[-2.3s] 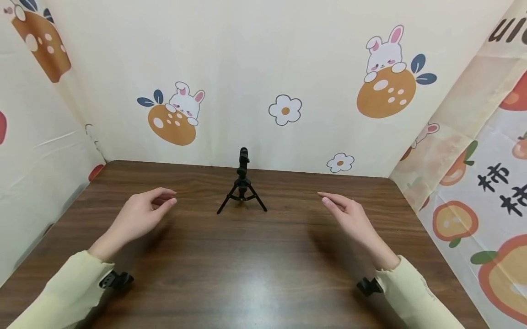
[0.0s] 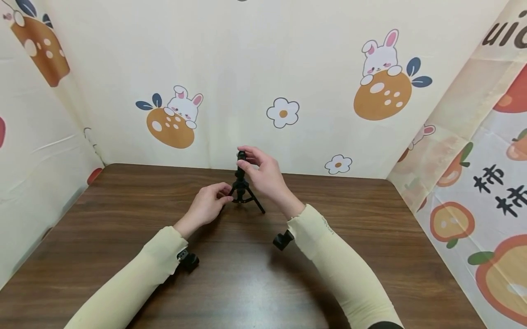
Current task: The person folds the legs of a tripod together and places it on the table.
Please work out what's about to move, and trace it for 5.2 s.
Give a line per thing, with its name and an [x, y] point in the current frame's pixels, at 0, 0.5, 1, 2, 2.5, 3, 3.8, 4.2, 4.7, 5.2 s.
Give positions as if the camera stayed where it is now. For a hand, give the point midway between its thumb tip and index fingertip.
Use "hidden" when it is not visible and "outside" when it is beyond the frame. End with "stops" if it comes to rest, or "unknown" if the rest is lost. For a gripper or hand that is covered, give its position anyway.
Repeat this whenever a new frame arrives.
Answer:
left hand: [232, 196] [233, 198] [237, 198] [236, 198] [236, 197] [238, 196] [240, 198] [239, 200] [237, 207] [240, 202]
right hand: [237, 154] [236, 155] [236, 157] [245, 165] [253, 185] [247, 207] [245, 212] [245, 213] [246, 207] [246, 205]

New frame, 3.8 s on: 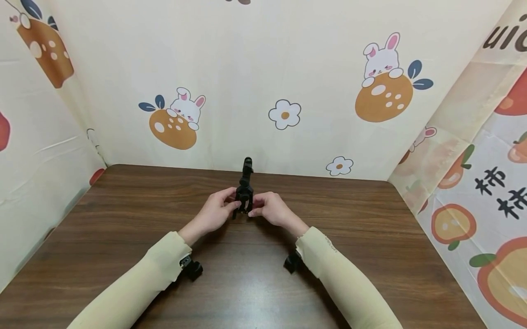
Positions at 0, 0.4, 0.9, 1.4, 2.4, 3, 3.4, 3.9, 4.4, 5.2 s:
left hand: [242, 199] [241, 201] [239, 208] [242, 203] [241, 211] stops

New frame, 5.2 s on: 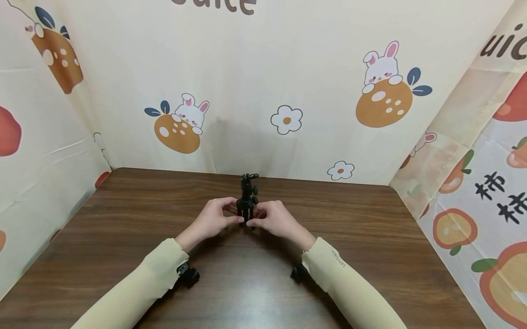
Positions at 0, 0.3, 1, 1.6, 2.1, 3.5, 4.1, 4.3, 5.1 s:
small black tripod: [247, 200] [246, 200] [249, 199] [246, 199] [247, 198] [246, 199] [251, 199] [253, 199] [255, 207]
left hand: [243, 214] [244, 214] [245, 215] [241, 217] [242, 217] [243, 220] [242, 221] [238, 219] [228, 209]
right hand: [249, 223] [249, 225] [249, 222] [250, 219] [251, 218] [251, 177] [261, 176] [269, 178] [285, 202]

